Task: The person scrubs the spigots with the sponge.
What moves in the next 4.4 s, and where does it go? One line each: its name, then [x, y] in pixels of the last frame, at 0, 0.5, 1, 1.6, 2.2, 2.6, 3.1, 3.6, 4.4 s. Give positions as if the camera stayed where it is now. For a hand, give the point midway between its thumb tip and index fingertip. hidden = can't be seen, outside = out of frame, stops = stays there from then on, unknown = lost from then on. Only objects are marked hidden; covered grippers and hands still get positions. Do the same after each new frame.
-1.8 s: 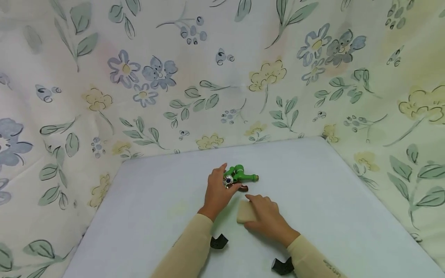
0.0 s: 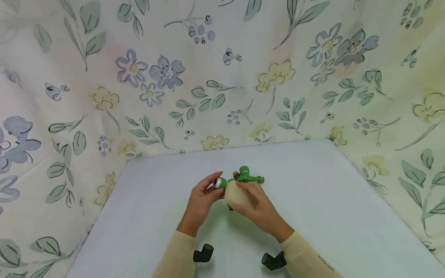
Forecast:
green spigot with chrome knob: [224, 184] [226, 178] [233, 178] [226, 169] [224, 167] [228, 179] [227, 181] [221, 175] [223, 183]
beige sponge: [237, 195] [239, 191] [246, 171] [238, 181] [235, 182] [241, 177] [241, 183] [233, 192] [236, 185]
left hand: [221, 183] [224, 178] [226, 169] [223, 167] [221, 166] [222, 169] [223, 172] [217, 171] [218, 174]
right hand: [236, 195] [237, 192] [243, 168] [236, 182] [232, 183] [238, 176] [238, 181] [229, 190] [233, 183]

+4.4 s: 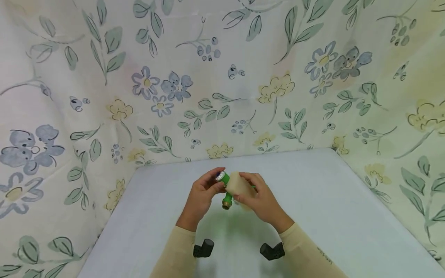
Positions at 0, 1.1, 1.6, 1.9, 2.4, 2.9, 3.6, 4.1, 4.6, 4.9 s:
green spigot with chrome knob: [227, 185] [225, 176] [222, 181] [225, 178] [225, 182] [229, 184] [227, 184] [230, 191] [231, 192] [233, 192]
left hand: [223, 177] [220, 175] [217, 178] [217, 172] [218, 177] [218, 180] [219, 183] [222, 189] stops
right hand: [237, 186] [231, 195] [235, 192] [239, 176] [238, 181] [241, 177] [239, 190] [241, 189] [244, 188] [247, 185]

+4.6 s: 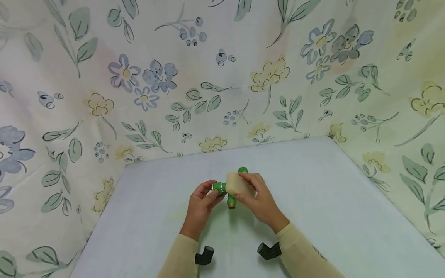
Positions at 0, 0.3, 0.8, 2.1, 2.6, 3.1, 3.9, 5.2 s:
green spigot with chrome knob: [224, 189] [227, 190] [223, 187] [229, 189] [218, 184] [221, 188] [229, 193] [223, 176]
beige sponge: [238, 186] [241, 182] [238, 186] [244, 181] [231, 191] [233, 191] [243, 182] [231, 193]
left hand: [216, 188] [215, 188] [214, 187] [217, 188] [211, 185] [223, 192] [231, 196] [226, 193]
right hand: [238, 185] [241, 182] [236, 186] [242, 181] [231, 192] [231, 190] [240, 181] [230, 193]

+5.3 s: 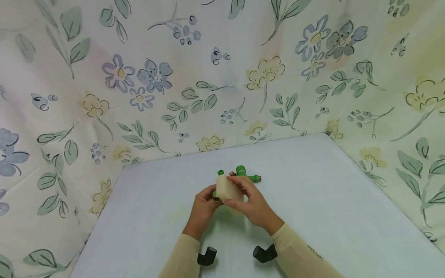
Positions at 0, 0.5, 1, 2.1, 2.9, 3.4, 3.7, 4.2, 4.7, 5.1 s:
green spigot with chrome knob: [220, 175] [224, 190] [220, 190] [218, 191] [214, 187] [212, 181] [210, 182] [215, 183] [210, 179] [210, 180]
beige sponge: [229, 191] [237, 183] [231, 187] [231, 190] [227, 190] [228, 188] [225, 193] [233, 190] [225, 192] [225, 194]
left hand: [224, 192] [227, 193] [224, 192] [225, 192] [221, 189] [216, 186] [218, 187] [219, 190] [215, 187] [215, 186]
right hand: [227, 190] [235, 182] [230, 186] [229, 187] [226, 190] [228, 187] [223, 193] [231, 185] [224, 191] [223, 193]

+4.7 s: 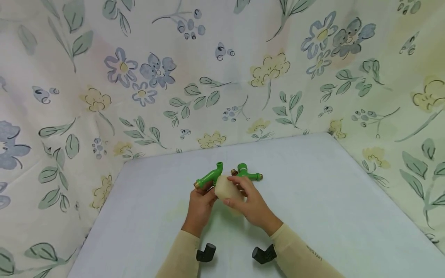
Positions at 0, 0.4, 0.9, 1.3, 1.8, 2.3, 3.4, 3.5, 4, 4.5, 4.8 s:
green spigot with chrome knob: [212, 177] [212, 177] [217, 176] [220, 177] [215, 175] [220, 178] [216, 174] [216, 173] [224, 178] [215, 181] [214, 189]
beige sponge: [227, 190] [227, 192] [233, 189] [235, 189] [228, 192] [235, 189] [228, 192] [228, 193] [238, 192] [232, 190] [236, 187]
right hand: [227, 189] [225, 191] [231, 185] [232, 184] [226, 191] [232, 184] [225, 192] [226, 191] [234, 185] [231, 186] [235, 181]

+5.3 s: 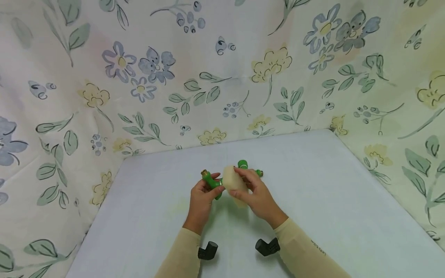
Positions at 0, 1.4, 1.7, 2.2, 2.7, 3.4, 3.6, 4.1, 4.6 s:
green spigot with chrome knob: [213, 184] [214, 182] [215, 183] [212, 182] [211, 181] [214, 183] [211, 181] [197, 175] [171, 198]
beige sponge: [234, 184] [235, 184] [239, 184] [234, 185] [233, 184] [238, 184] [234, 184] [238, 183] [245, 176]
left hand: [221, 182] [217, 179] [219, 180] [216, 178] [216, 178] [218, 180] [216, 179] [196, 177] [169, 195]
right hand: [233, 180] [234, 181] [237, 177] [232, 182] [231, 183] [236, 178] [232, 181] [237, 178] [245, 172]

